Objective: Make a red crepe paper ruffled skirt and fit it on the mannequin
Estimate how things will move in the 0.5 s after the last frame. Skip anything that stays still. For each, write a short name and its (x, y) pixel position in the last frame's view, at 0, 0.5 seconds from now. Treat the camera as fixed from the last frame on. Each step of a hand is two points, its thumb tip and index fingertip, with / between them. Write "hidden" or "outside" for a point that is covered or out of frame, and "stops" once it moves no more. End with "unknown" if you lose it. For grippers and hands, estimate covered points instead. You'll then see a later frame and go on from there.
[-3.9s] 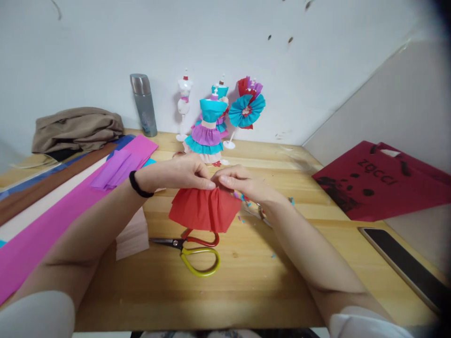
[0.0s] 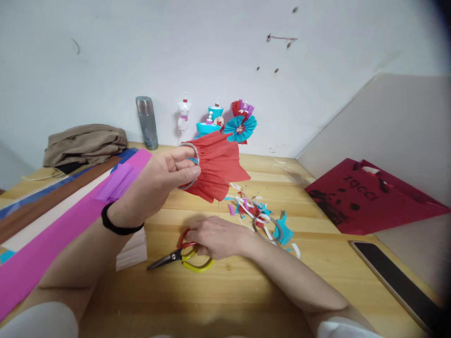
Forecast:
right hand: (198, 250)/(191, 247) (241, 179)/(243, 178)

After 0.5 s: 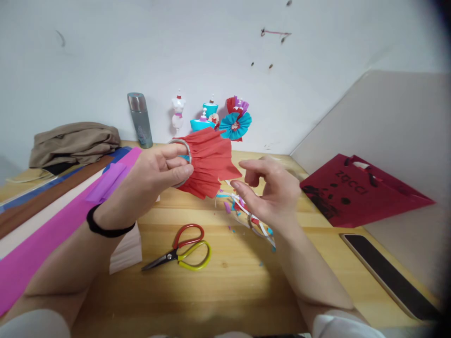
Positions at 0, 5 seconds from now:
right hand: (236, 177)/(237, 176) (211, 184)/(207, 180)

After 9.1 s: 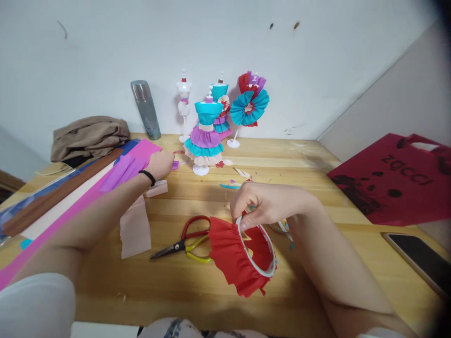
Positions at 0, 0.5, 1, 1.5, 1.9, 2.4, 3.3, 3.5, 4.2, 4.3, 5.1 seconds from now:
red crepe paper ruffled skirt: (238, 255) (240, 256) (240, 257) (258, 279) (244, 268) (228, 253) (222, 250) (222, 250) (218, 242) (219, 240) (217, 254)
mini mannequin in teal, purple and pale pink tiered dress: (205, 136) (205, 136) (207, 134) (204, 176) (194, 185) stops
left hand: (173, 164)/(173, 168) (202, 169)/(201, 170) (204, 174)/(199, 177) (204, 213)/(193, 220) (204, 218)/(187, 225) (196, 197)/(200, 199) (217, 224)/(216, 224) (217, 223)/(211, 222) (215, 222)/(217, 205) (213, 223)/(211, 213) (194, 211)/(188, 208)
right hand: (236, 234)/(248, 235) (240, 235)/(244, 238) (236, 236)/(243, 236) (242, 240)/(252, 238) (230, 233)/(253, 231) (222, 223)/(243, 224) (217, 226)/(240, 217) (216, 226)/(239, 218) (219, 217)/(241, 215) (219, 217)/(239, 219) (216, 222)/(225, 227)

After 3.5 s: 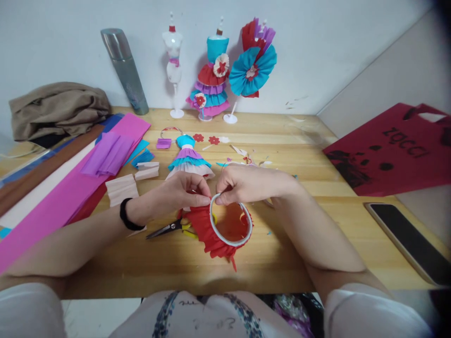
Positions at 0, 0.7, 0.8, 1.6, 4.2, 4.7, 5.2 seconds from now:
red crepe paper ruffled skirt: (219, 228) (216, 221) (216, 219) (214, 232) (204, 219) (216, 199) (207, 225)
left hand: (215, 203)/(208, 202) (212, 202)/(214, 184) (211, 203)/(208, 193) (189, 192)/(182, 189) (182, 186)/(176, 184) (182, 187)/(175, 186) (181, 191)/(174, 192)
right hand: (213, 206)/(237, 196) (216, 196)/(240, 193) (216, 196)/(237, 197) (213, 201)/(222, 206) unknown

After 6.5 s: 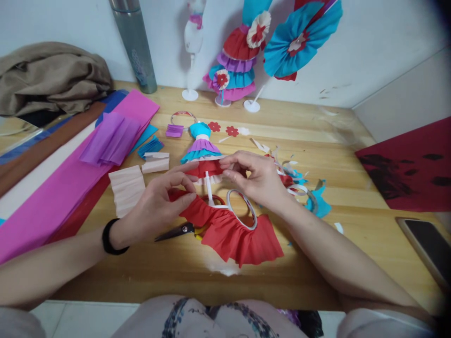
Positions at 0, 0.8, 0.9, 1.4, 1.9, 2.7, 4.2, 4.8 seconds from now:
right hand: (224, 171)/(215, 165) (215, 160)/(206, 160) (214, 160)/(210, 167) (210, 155)/(222, 169) (207, 166)/(209, 165) (193, 164)/(189, 169) (225, 168)/(218, 158) (234, 171)/(229, 170)

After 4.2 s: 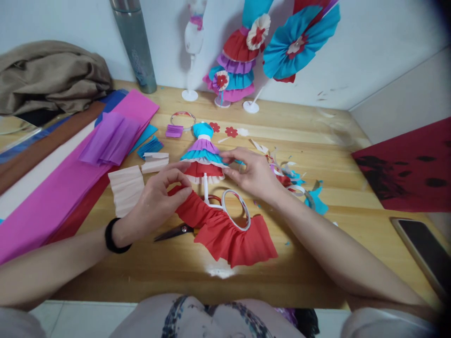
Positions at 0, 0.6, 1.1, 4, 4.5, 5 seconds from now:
red crepe paper ruffled skirt: (225, 233) (223, 233) (223, 232) (220, 188) stops
left hand: (192, 188)/(189, 192) (193, 190)/(190, 192) (193, 188)/(190, 191) (183, 175)/(185, 175) (188, 181)/(186, 181) (195, 179)/(189, 176)
right hand: (224, 169)/(217, 159) (233, 172)/(228, 171) (234, 223)/(238, 231) (235, 168)/(226, 171) (231, 172)/(229, 179) unknown

